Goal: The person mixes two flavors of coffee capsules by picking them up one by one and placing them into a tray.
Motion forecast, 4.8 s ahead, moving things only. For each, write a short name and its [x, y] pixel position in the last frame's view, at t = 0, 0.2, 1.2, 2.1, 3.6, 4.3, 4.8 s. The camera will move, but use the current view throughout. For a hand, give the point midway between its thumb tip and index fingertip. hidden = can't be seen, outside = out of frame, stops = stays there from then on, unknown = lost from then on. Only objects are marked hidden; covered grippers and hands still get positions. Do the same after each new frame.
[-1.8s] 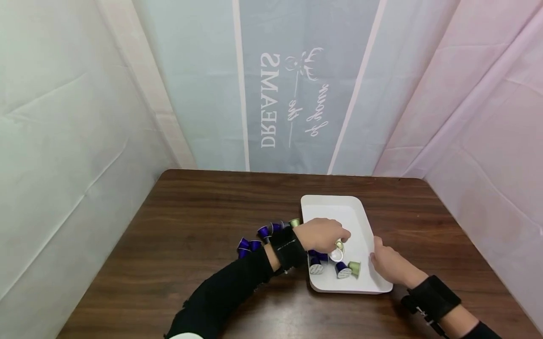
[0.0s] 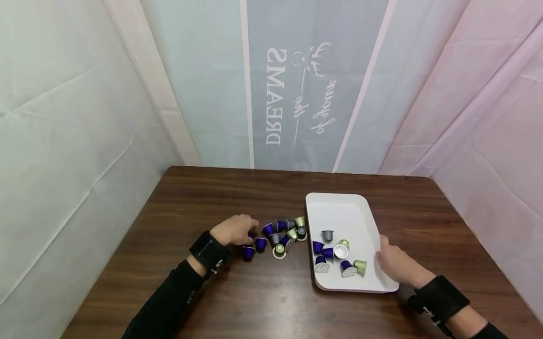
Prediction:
purple coffee capsule: [252, 234] [250, 232] hidden [327, 232] [319, 234] stops
left hand: [257, 241] [254, 238] [283, 224] [331, 235] [263, 245] [265, 254] [265, 250]

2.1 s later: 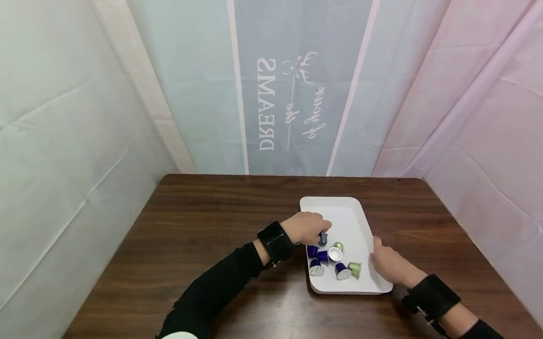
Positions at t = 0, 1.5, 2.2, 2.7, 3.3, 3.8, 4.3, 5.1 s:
purple coffee capsule: [254, 248] [254, 248] [254, 251] [253, 249] [258, 235] [281, 218] [310, 220] [338, 232]
left hand: [324, 237] [258, 250] [260, 258] [260, 254] [265, 238] [288, 221] [316, 225] [343, 234]

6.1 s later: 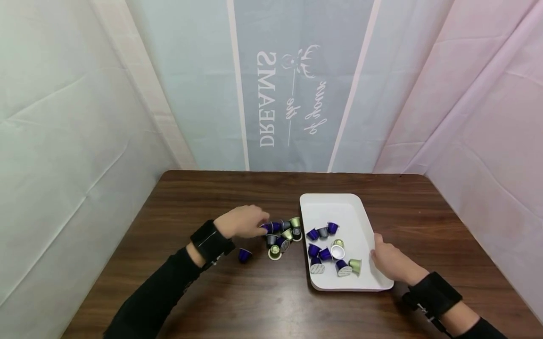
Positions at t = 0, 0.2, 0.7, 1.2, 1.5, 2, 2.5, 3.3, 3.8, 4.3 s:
purple coffee capsule: [244, 255] [244, 255] [241, 256] [235, 256] [235, 250] [280, 221] [310, 213] stops
left hand: [270, 232] [258, 249] [250, 263] [245, 263] [248, 252] [291, 229] [320, 223] [330, 219] [293, 209] [272, 229]

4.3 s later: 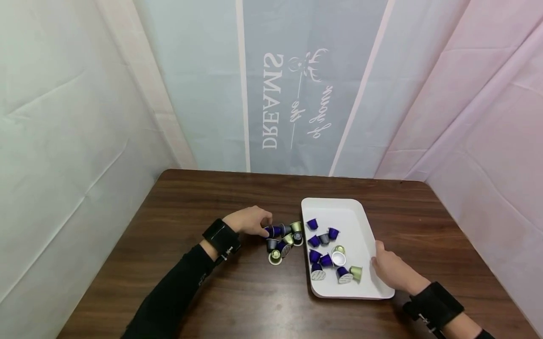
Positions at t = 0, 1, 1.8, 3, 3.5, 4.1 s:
purple coffee capsule: [269, 231] [264, 223] [292, 225] [336, 263] [331, 282] [331, 282]
left hand: [273, 233] [268, 231] [301, 229] [345, 273] [346, 279] [290, 231]

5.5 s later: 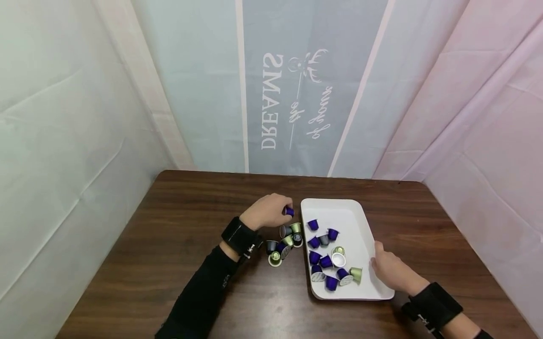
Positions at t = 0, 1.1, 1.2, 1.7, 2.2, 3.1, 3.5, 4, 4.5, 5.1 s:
purple coffee capsule: [288, 211] [331, 215] [324, 217] stops
grey coffee capsule: [286, 231] [286, 231] [286, 231] [286, 231] [286, 229] [287, 227] [288, 222] [298, 217] [315, 215] [325, 219]
left hand: [295, 217] [337, 218] [338, 215] [299, 219] [290, 233] [288, 231] [290, 226] [301, 220] [318, 221] [328, 224]

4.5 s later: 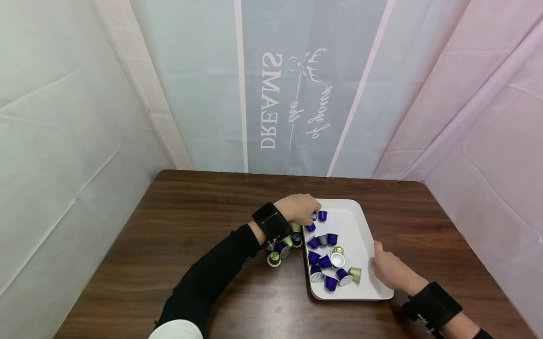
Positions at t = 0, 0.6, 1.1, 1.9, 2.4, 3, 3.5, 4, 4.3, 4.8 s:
grey coffee capsule: [314, 216] [325, 219] [323, 231] stops
light green coffee capsule: [295, 227] [295, 227] [295, 227] [291, 228] [291, 226] [291, 221] [293, 220] [308, 218] [320, 223] [329, 250]
left hand: [317, 221] [328, 224] [327, 218] [294, 233] [296, 233] [294, 230] [297, 228] [312, 225] [327, 229] [340, 232]

